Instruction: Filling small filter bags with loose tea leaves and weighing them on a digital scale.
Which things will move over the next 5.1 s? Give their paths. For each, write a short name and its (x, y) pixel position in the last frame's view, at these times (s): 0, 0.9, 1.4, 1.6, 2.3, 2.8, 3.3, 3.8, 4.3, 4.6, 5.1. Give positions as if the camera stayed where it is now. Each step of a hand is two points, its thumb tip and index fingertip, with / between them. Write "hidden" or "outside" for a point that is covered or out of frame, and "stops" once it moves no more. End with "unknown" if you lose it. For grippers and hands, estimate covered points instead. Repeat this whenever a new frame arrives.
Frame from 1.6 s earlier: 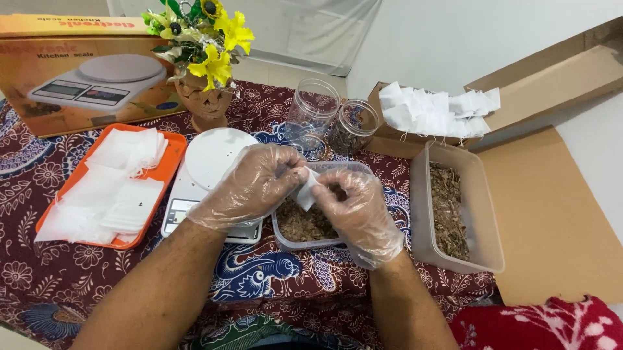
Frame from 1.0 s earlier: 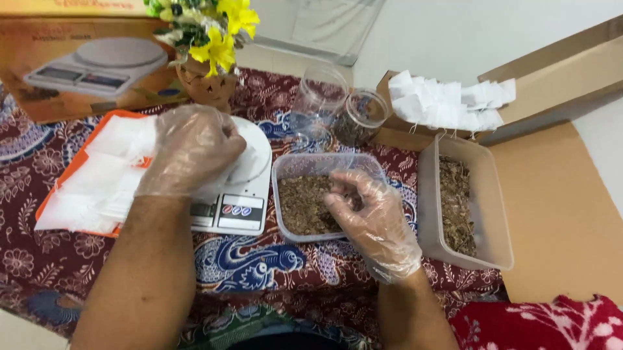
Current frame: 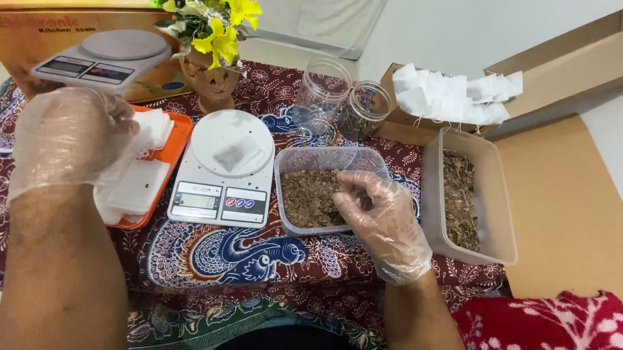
white filter tea bag: hidden hidden (259, 179) (293, 204) (311, 191) (313, 192) (303, 182) (311, 196) (311, 198) (314, 205) (320, 194)
left hand: (129, 117)/(123, 114) (100, 119)/(92, 130) (240, 167)/(242, 184) (283, 188)/(279, 209) (305, 187)/(308, 197) (314, 192)/(316, 212) (311, 191)/(306, 210) (318, 201)/(302, 223) (327, 196)/(311, 220) (322, 204)/(298, 227) (319, 206)/(308, 225)
right hand: (339, 197)/(337, 176) (339, 198)/(336, 179) (328, 196)/(325, 172) (316, 208)/(313, 186) (319, 200)/(319, 193) (310, 200)/(315, 194) (311, 214)/(302, 201) (323, 202)/(320, 195) (323, 204)/(322, 202) (327, 204)/(316, 210) (320, 212)/(319, 217)

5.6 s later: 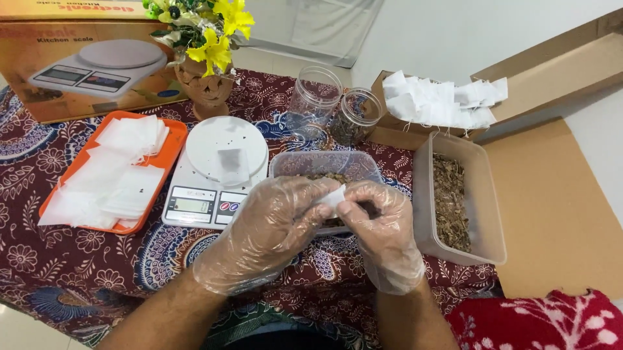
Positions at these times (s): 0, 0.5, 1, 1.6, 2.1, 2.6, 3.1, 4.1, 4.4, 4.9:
white filter tea bag: (332, 199) (330, 204) (322, 209) (330, 202) (335, 206) (327, 210) (329, 211) (303, 193) stops
left hand: (336, 201)/(349, 187) (338, 194)/(346, 207) (335, 205)/(341, 204) (322, 213)/(339, 179) (326, 206)/(336, 186) (314, 216)/(331, 200) (330, 212)/(340, 202) (297, 186)/(301, 188) (299, 184)/(302, 184) (299, 186)/(304, 185)
right hand: (342, 205)/(339, 204) (327, 226)/(328, 217) (332, 216)/(329, 211) (319, 223)/(308, 215) (323, 222)/(320, 206) (325, 216)/(322, 207) (328, 215)/(322, 217) (329, 176)/(317, 163) (306, 204)/(318, 201) (315, 203)/(327, 206)

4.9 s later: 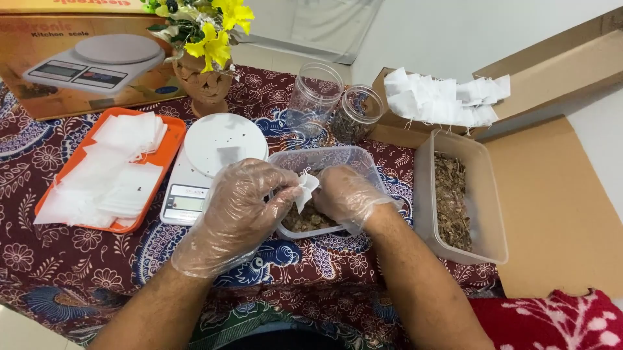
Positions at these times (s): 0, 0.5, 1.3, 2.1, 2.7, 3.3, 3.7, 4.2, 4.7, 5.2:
right hand: (315, 200)/(327, 203) (313, 167)/(315, 165) (303, 209)/(294, 193) (324, 187)/(317, 186) (311, 175)/(305, 172) (296, 216)/(296, 208) (320, 197)/(317, 199) (306, 187)/(305, 189) (311, 182)/(306, 178) (300, 219)/(299, 209)

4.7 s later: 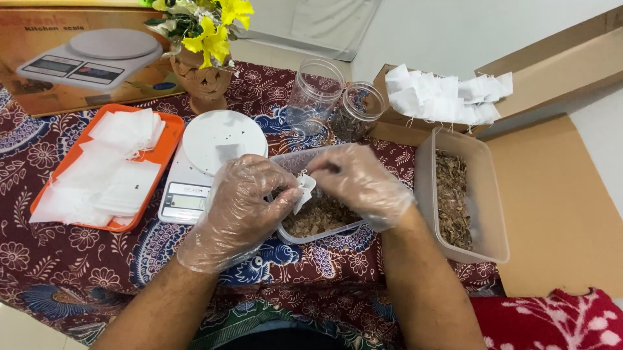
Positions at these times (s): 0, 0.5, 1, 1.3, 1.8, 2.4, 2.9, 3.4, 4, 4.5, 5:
white filter tea bag: (304, 191) (303, 190) (302, 189) (302, 195) (301, 187) (301, 186) (302, 186) (302, 187) (300, 193) (301, 191) (294, 178)
left hand: (298, 186)/(300, 191) (298, 186)/(298, 189) (296, 186)/(294, 188) (297, 187)/(297, 191) (295, 182)/(299, 184) (293, 181)/(296, 184) (294, 183)/(295, 185) (293, 183)/(294, 186) (295, 181)/(296, 188) (295, 182)/(299, 184) (283, 172)/(287, 178)
right hand: (312, 182)/(307, 178) (301, 218)/(299, 208) (318, 183)/(316, 187) (299, 174)/(301, 182) (297, 187)/(294, 191) (316, 184)/(304, 181) (293, 230)/(294, 209) (317, 188)/(317, 184) (296, 175)/(297, 173) (311, 186)/(306, 184) (309, 200)/(303, 194)

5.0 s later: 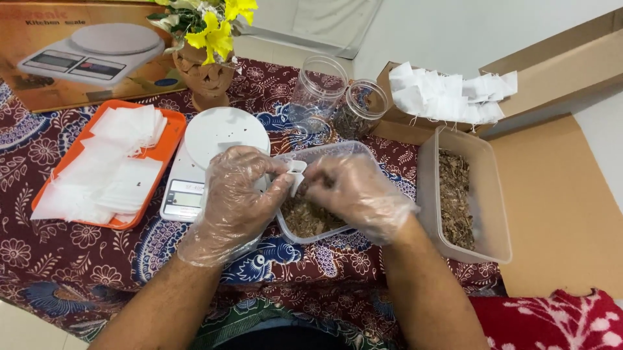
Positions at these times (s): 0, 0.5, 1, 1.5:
left hand: (285, 169)/(289, 175) (291, 173)/(291, 176) (292, 180)/(294, 184) (296, 185)/(293, 179)
right hand: (311, 198)/(304, 192) (309, 219)/(313, 216) (315, 174)/(316, 173) (312, 169)/(311, 170)

